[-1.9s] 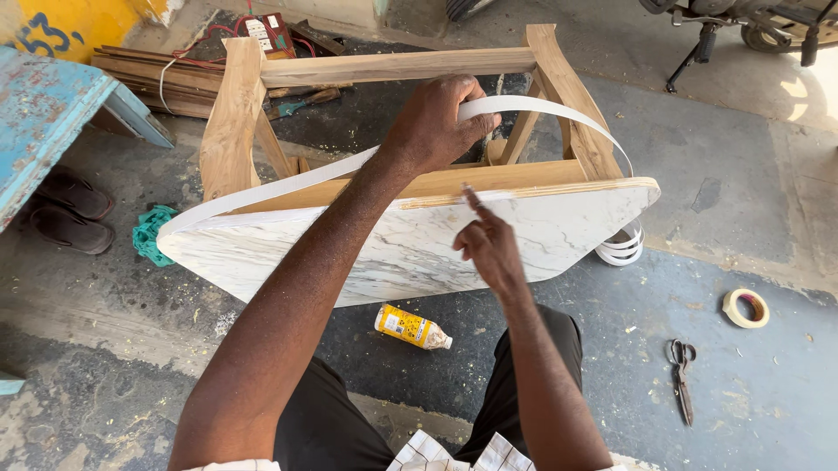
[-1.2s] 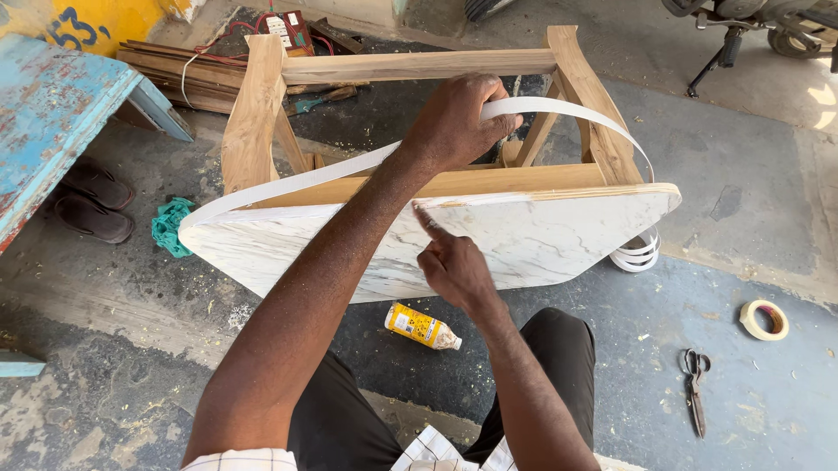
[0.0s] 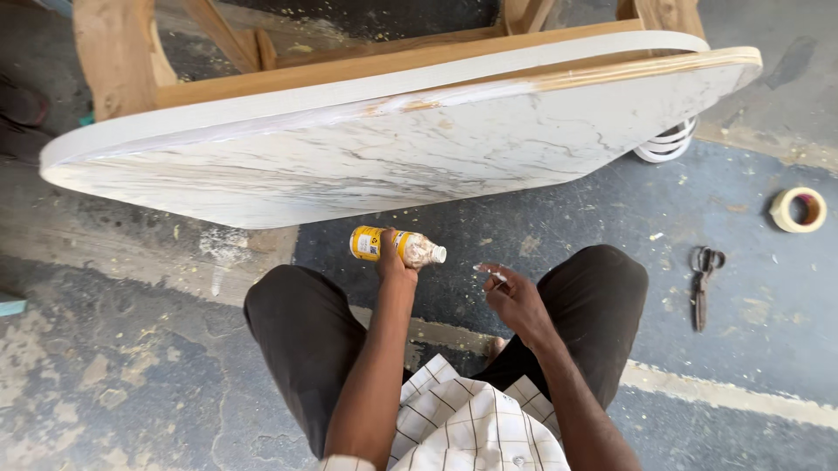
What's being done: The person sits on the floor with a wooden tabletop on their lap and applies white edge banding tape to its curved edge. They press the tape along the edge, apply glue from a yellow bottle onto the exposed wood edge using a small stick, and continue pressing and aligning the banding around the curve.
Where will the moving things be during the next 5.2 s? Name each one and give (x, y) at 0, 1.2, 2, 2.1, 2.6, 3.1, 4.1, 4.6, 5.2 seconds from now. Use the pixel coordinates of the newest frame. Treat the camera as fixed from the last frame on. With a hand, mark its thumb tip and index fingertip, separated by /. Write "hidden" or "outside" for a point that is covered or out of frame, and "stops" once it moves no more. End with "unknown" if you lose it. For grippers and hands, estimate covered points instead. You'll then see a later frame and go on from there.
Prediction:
yellow glue bottle: (395, 247) (221, 220) (392, 231) (406, 236) (403, 252) stops
white edge banding strip: (504, 63) (504, 63) (504, 63) (504, 63) (509, 57) outside outside outside outside
left hand: (389, 217)/(391, 222) (245, 216)/(190, 201) (380, 201)/(378, 210) (401, 202)/(394, 216) (420, 31)/(403, 37) outside/(399, 8) outside outside (435, 20)/(415, 1)
right hand: (490, 294)/(478, 266) (357, 270)/(341, 263) (543, 270)/(520, 207) (557, 272)/(537, 207) (496, 190)/(488, 106) (456, 159)/(472, 92) (402, 152)/(424, 111) (296, 184)/(301, 134) (584, 114)/(553, 40)

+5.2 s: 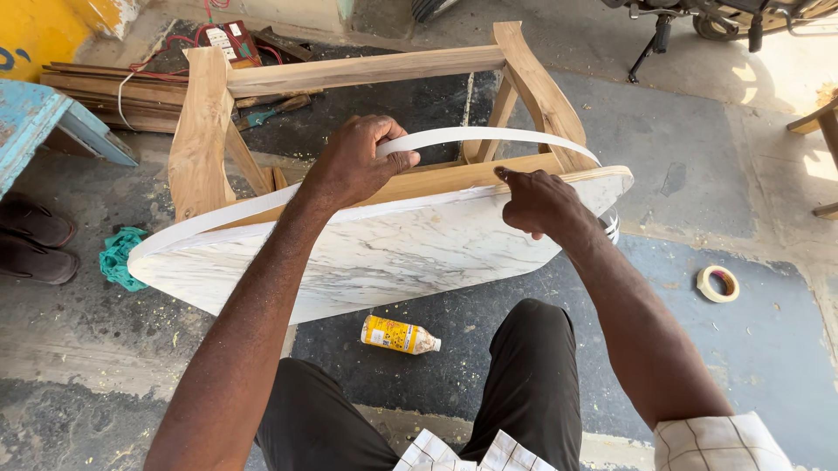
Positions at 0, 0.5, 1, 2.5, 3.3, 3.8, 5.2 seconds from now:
white edge banding strip: (458, 133) (457, 135) (457, 138) (436, 146) (417, 135) (415, 137) (415, 146)
left hand: (418, 161)/(404, 151) (416, 160)/(400, 148) (413, 167)/(397, 153) (360, 169)/(354, 148) (335, 168)/(319, 152) (334, 169)/(316, 155) (329, 180)/(315, 164)
right hand: (524, 212)/(494, 169) (490, 227)/(493, 173) (444, 248)/(451, 202) (394, 251)/(398, 247) (347, 237)/(365, 186) (250, 282)/(254, 252) (238, 308)/(237, 274)

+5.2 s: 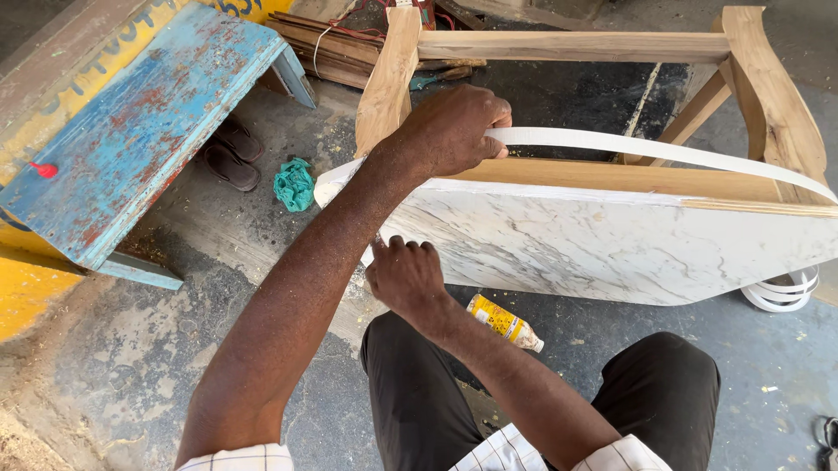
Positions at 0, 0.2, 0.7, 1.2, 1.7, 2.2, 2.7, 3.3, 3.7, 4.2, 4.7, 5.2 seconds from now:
yellow glue bottle: (504, 323) (504, 323) (509, 324) (490, 322) (475, 280) (466, 267) (468, 288) (526, 328) (537, 328) stops
white edge banding strip: (589, 140) (591, 143) (626, 196) (626, 196) (626, 196) (626, 196) (626, 196) (626, 196) (626, 196) (812, 127) outside outside
left hand: (504, 156)/(494, 138) (504, 158)/(495, 139) (515, 319)/(484, 315) (485, 295)/(481, 302) (487, 274)/(458, 260) (483, 265)/(439, 249) (457, 271)/(452, 264) (525, 296)/(515, 313) (713, 260)/(711, 256) (826, 122)/(801, 144) outside/(837, 135) outside
right hand: (381, 254)/(387, 224) (410, 260)/(394, 227) (586, 366)/(602, 337) (573, 393)/(567, 357) (542, 364)/(527, 336) (516, 329)/(513, 317) (534, 357)/(517, 348) (656, 414)/(628, 374) (767, 415)/(745, 344) (755, 277)/(810, 226) (789, 266)/(777, 258) (695, 267)/(686, 267)

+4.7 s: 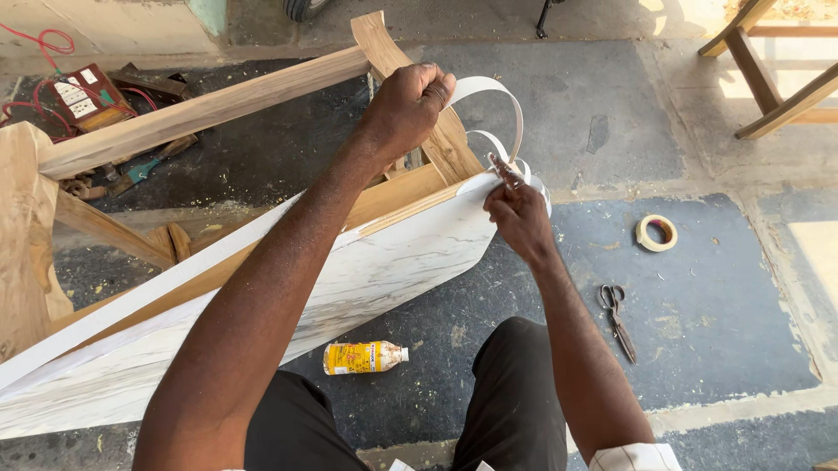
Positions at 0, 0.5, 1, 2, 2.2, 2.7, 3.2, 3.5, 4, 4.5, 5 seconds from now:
white edge banding strip: (469, 85) (468, 79) (471, 85) (478, 90) (477, 106) (486, 97) (490, 93) (490, 96) (485, 100) (484, 108) (479, 105)
left hand: (453, 77)/(448, 102) (457, 65)/(448, 93) (461, 71)/(456, 95) (471, 76)/(454, 107) (476, 86)/(458, 116) (492, 72)/(468, 101) (493, 72)/(470, 104) (493, 72)/(472, 104) (491, 75)/(472, 107) (482, 90)/(461, 119) (476, 90)/(456, 117)
right hand: (496, 204)/(488, 201) (433, 243)/(433, 243) (412, 262)/(394, 224) (401, 257)/(398, 256) (402, 279)/(392, 281) (454, 209)/(428, 163) (421, 271)/(418, 276) (396, 273)/(380, 252) (381, 276)/(384, 274) (475, 209)/(471, 171) (481, 209)/(451, 174)

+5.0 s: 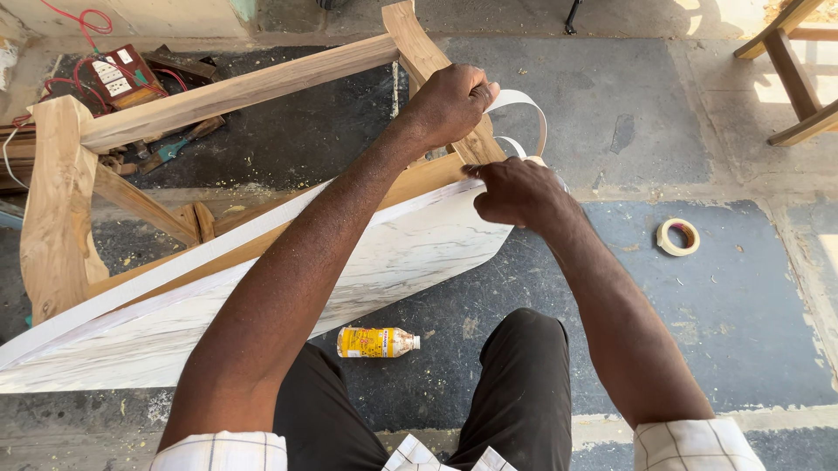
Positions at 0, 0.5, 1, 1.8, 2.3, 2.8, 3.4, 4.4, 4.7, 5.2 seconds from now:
white edge banding strip: (507, 97) (501, 103) (503, 102) (511, 103) (509, 107) (496, 114) (492, 117) (502, 162) stops
left hand: (505, 81)/(483, 108) (501, 89)/(481, 115) (503, 88)/(482, 115) (509, 89)/(486, 116) (507, 93)/(484, 120) (494, 101)/(471, 128) (489, 105)/(471, 130) (501, 154)/(490, 151) (498, 319)/(484, 328) (362, 310)/(360, 319)
right hand: (502, 202)/(474, 166) (465, 233)/(471, 208) (466, 264)/(480, 200) (461, 225)/(465, 224) (443, 227)/(452, 234) (458, 250)/(454, 243) (528, 184)/(509, 150) (579, 270)/(582, 231) (665, 278)/(671, 242) (530, 320)/(516, 308)

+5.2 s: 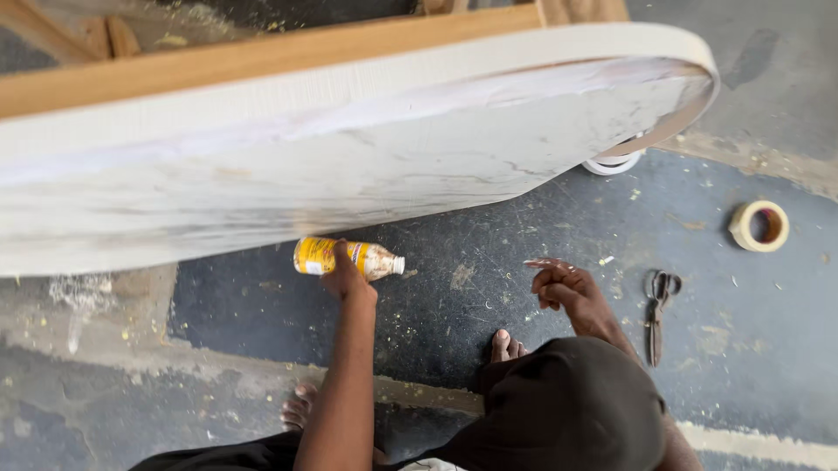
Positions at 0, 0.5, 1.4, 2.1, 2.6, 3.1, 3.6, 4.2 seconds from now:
yellow glue bottle: (347, 259) (444, 240) (464, 234) (442, 247) (457, 244) stops
white edge banding strip: (589, 41) (589, 41) (589, 41) (589, 41) (590, 112) (612, 59) outside outside
left hand: (337, 227)/(334, 234) (443, 224)/(420, 218) (467, 223)/(444, 218) (449, 227)/(416, 239) (647, 106)/(634, 94) (670, 72)/(637, 43) outside outside
right hand: (542, 292)/(530, 272) (538, 305)/(512, 272) (528, 301)/(513, 295) (605, 298)/(588, 261) (601, 273)/(567, 230) (625, 251)/(620, 158) (576, 193)/(580, 141) (572, 175)/(556, 158)

